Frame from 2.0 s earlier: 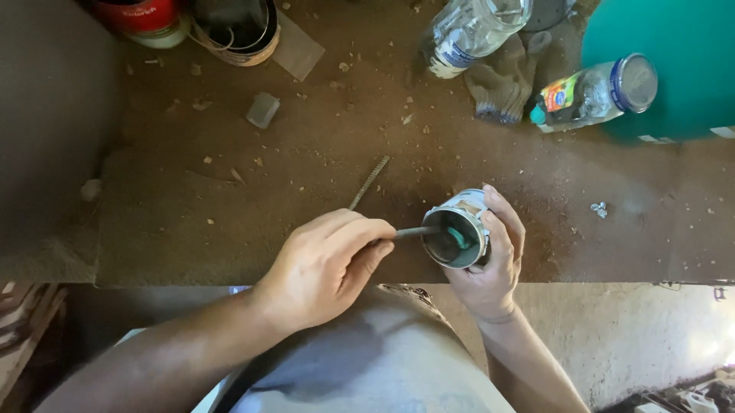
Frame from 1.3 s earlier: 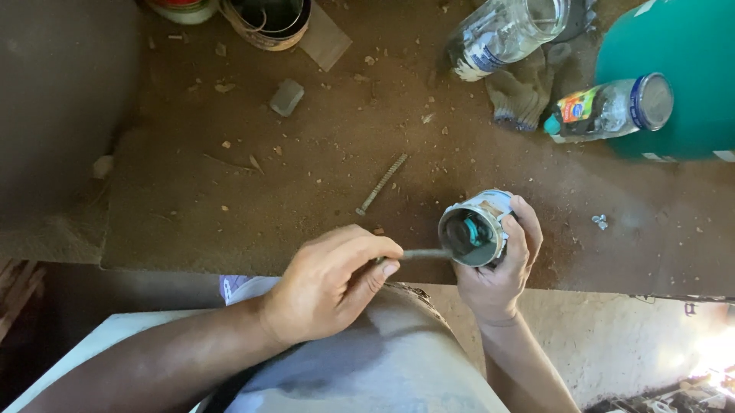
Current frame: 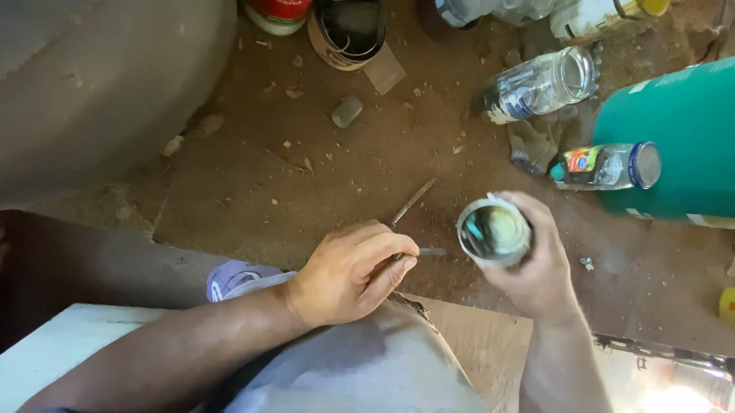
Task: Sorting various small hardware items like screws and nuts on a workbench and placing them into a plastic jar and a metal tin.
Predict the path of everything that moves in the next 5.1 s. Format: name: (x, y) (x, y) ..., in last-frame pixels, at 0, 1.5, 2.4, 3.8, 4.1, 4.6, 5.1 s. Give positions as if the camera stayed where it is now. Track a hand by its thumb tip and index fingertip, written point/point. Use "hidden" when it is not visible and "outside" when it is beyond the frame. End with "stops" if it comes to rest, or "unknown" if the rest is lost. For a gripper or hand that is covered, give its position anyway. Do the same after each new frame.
green-labelled tin can: (494, 231) (468, 263) (488, 262) (491, 265) (484, 266) (472, 268) (488, 260)
thick dark metal bolt: (423, 252) (483, 278) (485, 265) (465, 274) (467, 270) (485, 291) hidden
left hand: (408, 259)/(416, 254) (451, 304)/(459, 296) (465, 292)/(464, 294) (449, 302)/(450, 295) (457, 298)/(452, 294) (459, 317)/(473, 305) (508, 348)/(538, 306)
right hand: (474, 254)/(512, 195) (448, 289)/(498, 242) (473, 261)/(532, 258) (469, 263)/(532, 260) (464, 267)/(523, 260) (452, 284)/(507, 255) (469, 281)/(519, 243)

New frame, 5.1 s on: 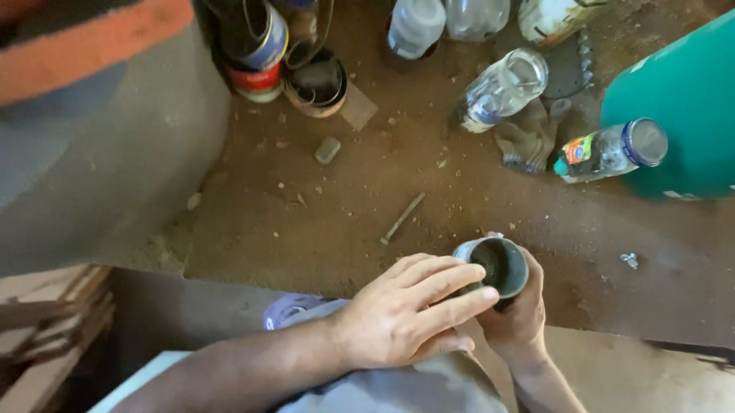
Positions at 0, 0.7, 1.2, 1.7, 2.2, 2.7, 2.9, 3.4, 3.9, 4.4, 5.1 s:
green-labelled tin can: (491, 267) (484, 261) (483, 277) (494, 251) (515, 165) stops
long lag screw: (403, 218) (421, 208) (557, 286) (508, 259) (533, 162) stops
small translucent plastic jar: (413, 32) (413, 32) (413, 32) (413, 32) (413, 32) (413, 32) (418, 33) (445, 108) (448, 277) (434, 281) (419, 280)
translucent plastic jar lid: (419, 16) (419, 16) (419, 16) (419, 16) (419, 16) (419, 16) (421, 20) (443, 58) (475, 277) (514, 258) (482, 261)
left hand: (474, 344)/(491, 298) (389, 238)/(407, 223) (531, 288)/(572, 273) (472, 286)/(499, 271) (381, 279)/(395, 263) (443, 85)/(402, 12) (440, 53)/outside (470, 80)/(430, 17) (467, 308)/(484, 236) (441, 301)/(446, 234) (428, 295)/(412, 242)
right hand: (464, 290)/(510, 245) (469, 287)/(508, 241) (481, 284)/(494, 249) (464, 287)/(542, 237) (495, 198)/(563, 157) (491, 278)/(521, 257) (499, 278)/(518, 260) (493, 276)/(510, 256) (468, 310)/(492, 246) (533, 283)/(524, 231) (486, 288)/(491, 239)

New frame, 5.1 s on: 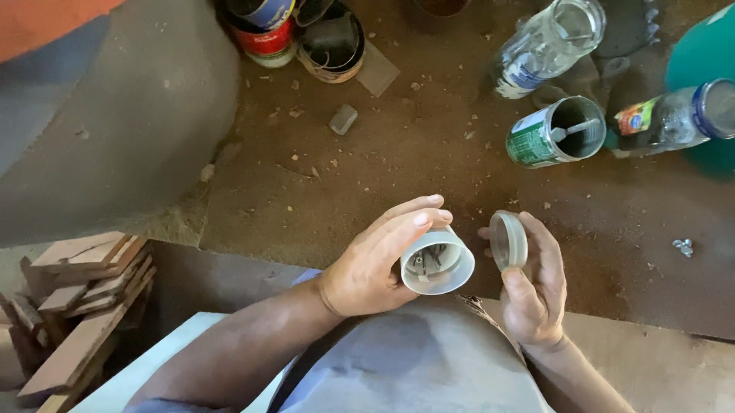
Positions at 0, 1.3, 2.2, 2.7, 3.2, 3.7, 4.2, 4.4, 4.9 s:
small translucent plastic jar: (435, 260) (442, 261) (440, 261) (450, 259) (445, 261) (448, 254) (443, 248) (444, 246) (439, 242)
translucent plastic jar lid: (509, 241) (502, 248) (499, 248) (490, 263) (473, 258) (477, 250) (468, 240) (471, 239) (460, 233)
left hand: (445, 277)/(427, 219) (449, 282)/(442, 215) (448, 278)/(443, 226) (454, 297)/(460, 218) (458, 289)/(466, 216) (452, 280)/(465, 215) (453, 277)/(452, 200) (454, 276)/(455, 198) (448, 273)/(443, 192)
right hand: (512, 272)/(521, 217) (499, 280)/(510, 228) (493, 279)/(509, 228) (487, 294)/(513, 242) (464, 294)/(478, 232) (462, 276)/(481, 218) (462, 266)/(470, 211) (463, 263)/(470, 211) (449, 247)/(458, 204)

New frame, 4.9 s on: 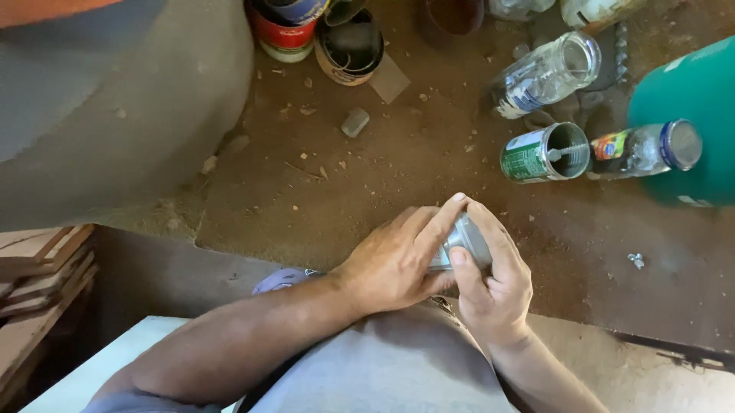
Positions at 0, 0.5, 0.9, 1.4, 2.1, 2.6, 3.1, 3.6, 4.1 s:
small translucent plastic jar: (448, 247) (444, 246) (442, 241) (443, 242) (443, 241) (442, 248) (440, 257) (427, 252) (429, 237)
translucent plastic jar lid: (473, 239) (470, 234) (467, 233) (467, 233) (479, 236) (475, 241) (469, 252) (447, 253) (451, 240)
left hand: (457, 276)/(460, 199) (451, 277)/(453, 189) (454, 272)/(450, 183) (465, 275)/(456, 182) (465, 272)/(466, 195) (459, 281)/(460, 200) (456, 305)/(462, 210) (444, 275)/(441, 199) (453, 262)/(442, 183)
right hand: (463, 251)/(472, 211) (456, 245)/(468, 207) (447, 260)/(465, 205) (490, 242)/(476, 199) (497, 257)/(493, 208) (486, 267)/(482, 221) (479, 277)/(469, 231) (441, 275)/(431, 232) (438, 274)/(450, 212)

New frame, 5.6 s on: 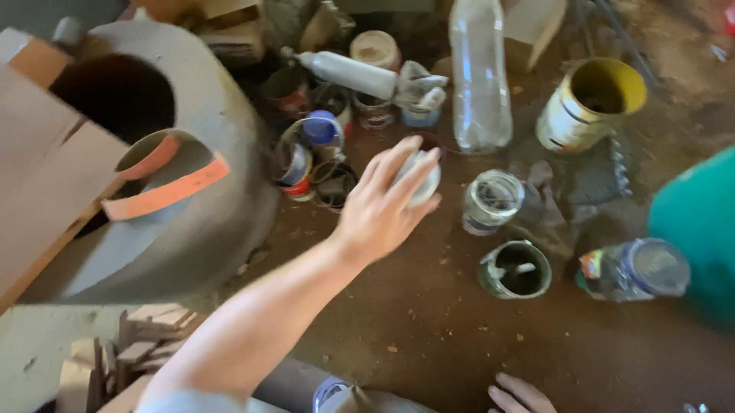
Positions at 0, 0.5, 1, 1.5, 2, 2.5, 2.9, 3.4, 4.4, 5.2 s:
small translucent plastic jar: (418, 181) (420, 153) (420, 153) (420, 153) (420, 153) (420, 153) (420, 153) (420, 153) (420, 153) hidden
translucent plastic jar lid: (420, 173) (421, 141) (421, 141) (421, 141) (421, 141) (421, 141) (421, 141) (421, 141) hidden hidden
short orange-labelled tin: (335, 186) (335, 186) (338, 189) (347, 192) (437, 355) (444, 350) (449, 346) (443, 355) stops
short metal pipe fitting: (332, 186) (332, 186) (334, 186) (344, 189) (430, 372) (442, 377) (451, 380) (446, 390) (336, 326) (339, 331)
small blue tin of hardware: hidden hidden hidden hidden hidden hidden hidden hidden (444, 362) (491, 390)
left hand: (437, 198)/(434, 159) (434, 196)/(424, 152) (345, 223)/(337, 210) (344, 220)/(336, 228) (404, 368)/(407, 375) (434, 389)/(445, 360) (433, 367)/(444, 354) (432, 396)/(446, 359) (358, 332)/(359, 317) (358, 341)/(360, 323)

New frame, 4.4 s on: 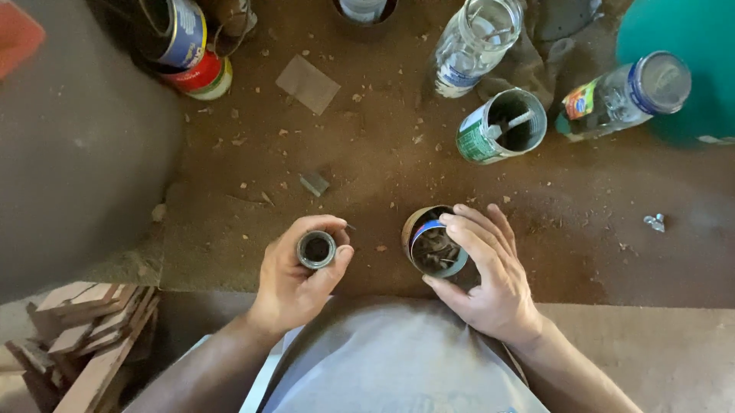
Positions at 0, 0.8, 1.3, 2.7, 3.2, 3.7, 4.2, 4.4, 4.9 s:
short metal pipe fitting: (316, 249) (318, 263) (329, 263) (321, 267) (323, 269) (328, 272) (348, 268) (356, 265) (378, 265)
small blue tin of hardware: (440, 249) (499, 261) (526, 269) (506, 253) stops
small metal screw: hidden hidden hidden (508, 242) (543, 255) (537, 268) (554, 286) (560, 293) (576, 310)
left hand: (347, 248)/(343, 231) (351, 257)/(348, 237) (357, 259)/(353, 241) (351, 257)/(350, 238) (352, 261)/(352, 240) (357, 264)/(355, 244) (363, 261)/(364, 247) (364, 259)/(364, 244) (375, 255)/(373, 238)
right hand: (426, 270)/(450, 229) (462, 282)/(536, 241) (496, 289)/(578, 257) (521, 244)/(519, 241) (562, 255)/(543, 252) (561, 266)/(539, 274) (499, 397)/(483, 381) (512, 387)/(493, 374) (585, 314)/(560, 314)

